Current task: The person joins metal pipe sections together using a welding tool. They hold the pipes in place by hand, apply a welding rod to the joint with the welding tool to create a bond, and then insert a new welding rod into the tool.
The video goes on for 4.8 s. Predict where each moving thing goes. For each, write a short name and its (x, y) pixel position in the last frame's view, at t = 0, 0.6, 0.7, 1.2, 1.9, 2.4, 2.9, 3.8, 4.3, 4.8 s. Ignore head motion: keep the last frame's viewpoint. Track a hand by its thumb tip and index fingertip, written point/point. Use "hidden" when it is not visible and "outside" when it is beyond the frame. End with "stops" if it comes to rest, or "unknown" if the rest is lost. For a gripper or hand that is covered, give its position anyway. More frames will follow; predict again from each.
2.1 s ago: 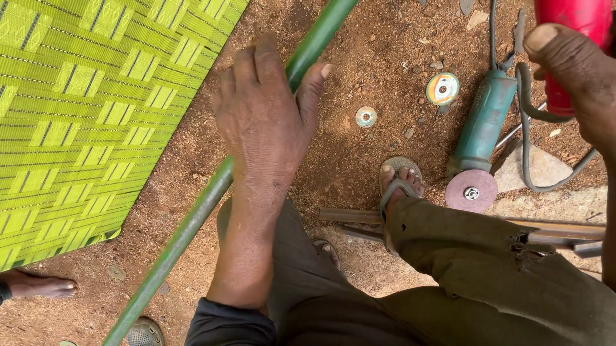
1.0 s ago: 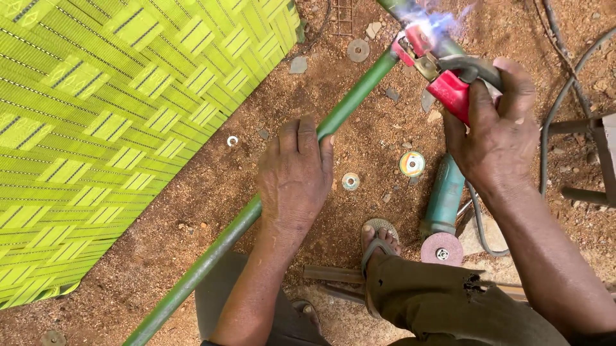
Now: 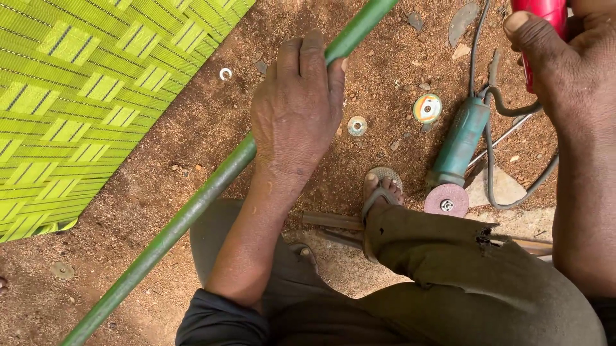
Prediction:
red electrode holder: (541, 17) outside outside outside outside outside outside outside outside outside
left hand: (337, 63)/(309, 35) (336, 71)/(307, 45) (335, 71)/(307, 46) (336, 74)/(304, 45) (336, 74)/(306, 50) (336, 74)/(306, 47) (339, 58)/(311, 32) (339, 67)/(309, 43) (342, 63)/(313, 38) (343, 62)/(312, 36)
right hand: (518, 32)/(540, 6) (489, 37)/(526, 5) (490, 37)/(526, 4) (492, 37)/outside (489, 38)/(526, 5) (491, 39)/(527, 4) (568, 5)/outside (496, 26)/outside (545, 10)/outside (527, 16)/outside

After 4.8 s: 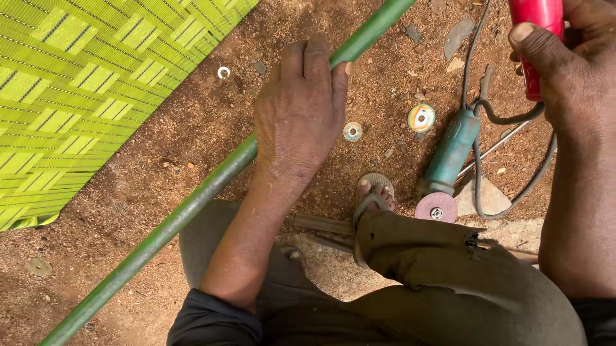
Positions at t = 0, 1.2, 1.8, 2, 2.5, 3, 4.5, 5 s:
red electrode holder: (536, 14) (518, 6) (550, 21) (542, 23) (560, 23) (564, 72) (574, 30) (567, 74)
left hand: (342, 66)/(314, 38) (345, 74)/(317, 48) (354, 65)/(321, 34) (357, 65)/(324, 34) (359, 66)/(323, 32) (356, 63)/(322, 27) (352, 67)/(320, 33) (354, 67)/(319, 34)
right hand: (516, 35)/(532, 11) (502, 47)/(534, 17) (537, 44)/(548, 26) (534, 59)/(556, 26) (547, 56)/(544, 47) (548, 57)/(544, 51) (560, 56)/(568, 36) (550, 57)/(553, 44)

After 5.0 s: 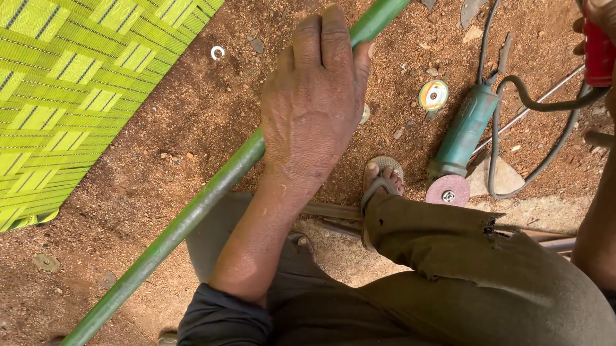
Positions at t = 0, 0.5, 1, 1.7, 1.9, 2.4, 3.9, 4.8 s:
red electrode holder: (599, 48) outside outside outside outside outside outside outside
left hand: (366, 49)/(327, 12) (366, 51)/(327, 18) (362, 67)/(324, 36) (358, 67)/(319, 38) (360, 68)/(321, 40) (362, 72)/(323, 41) (362, 54)/(323, 20) (360, 63)/(324, 35)
right hand: (581, 30)/(584, 14) (565, 19)/outside (535, 25)/outside (525, 32)/outside (524, 33)/outside (529, 36)/outside (576, 36)/(604, 2) (534, 27)/outside

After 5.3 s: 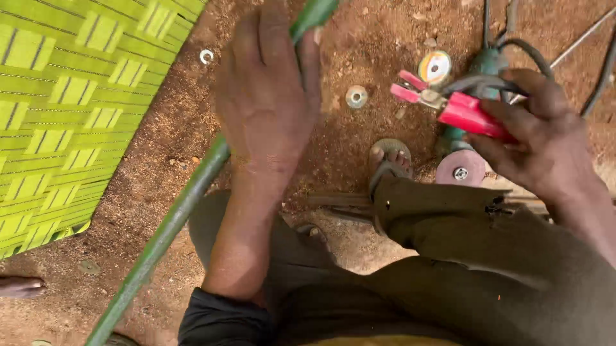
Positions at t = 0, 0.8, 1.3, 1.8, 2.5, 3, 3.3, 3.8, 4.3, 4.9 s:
red electrode holder: (462, 112) (394, 108) (394, 108) (394, 108) (373, 92) outside (540, 164) (490, 141) (542, 131) outside
long gray welding rod: (568, 50) (548, 73) (487, 99) (387, 143) (348, 150) (177, 263) (239, 275) (285, 242) (244, 240) (119, 315)
left hand: (303, 42)/(269, 13) (335, 75)/(319, 80) (446, 144)/(444, 132) (361, 162)/(367, 137) (306, 202)/(302, 186) (186, 257)/(175, 225) (282, 248)/(278, 221) (311, 227)/(303, 211) (269, 219)/(260, 199) (213, 272)/(200, 265)
right hand: (463, 126)/(481, 88) (548, 70)/(551, 81) (569, 83)/(567, 85) (476, 103)/(515, 77) (386, 112)/(395, 72) outside (545, 193)/(562, 143) (500, 155)/(521, 104) (529, 159)/(547, 102) (594, 90)/(606, 53)

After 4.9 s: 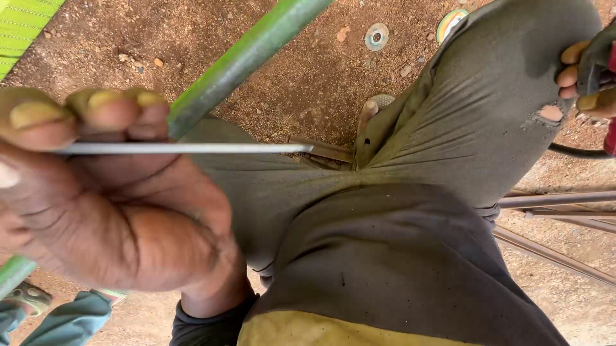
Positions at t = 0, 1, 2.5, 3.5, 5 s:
red electrode holder: (606, 82) (533, 70) (576, 86) (593, 112) (606, 83)
long gray welding rod: (125, 148) (295, 158) (286, 111) (350, 132) (368, 108)
left hand: (272, 142)/(266, 120) (353, 112)/(349, 116) (277, 118)/(269, 131) (325, 155)/(315, 154) (347, 130)/(369, 90)
right hand: (547, 114)/(558, 89) (521, 106)/(539, 91) (528, 117)/(549, 76) (532, 123)/(545, 72) (543, 115)/(555, 102)

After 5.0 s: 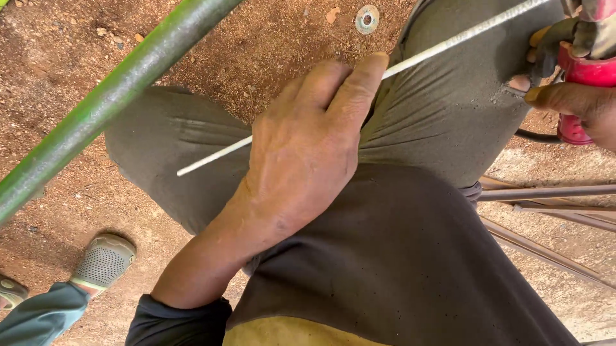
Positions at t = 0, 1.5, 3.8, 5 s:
red electrode holder: (589, 62) (577, 61) (568, 202) (551, 198)
long gray welding rod: (371, 82) (334, 100) (602, 67) outside
left hand: (349, 107)/(372, 62) (341, 85)/(377, 55) outside outside
right hand: (529, 98)/(539, 85) (515, 104)/(542, 59) (520, 187)/(574, 200) (502, 195)/(546, 189)

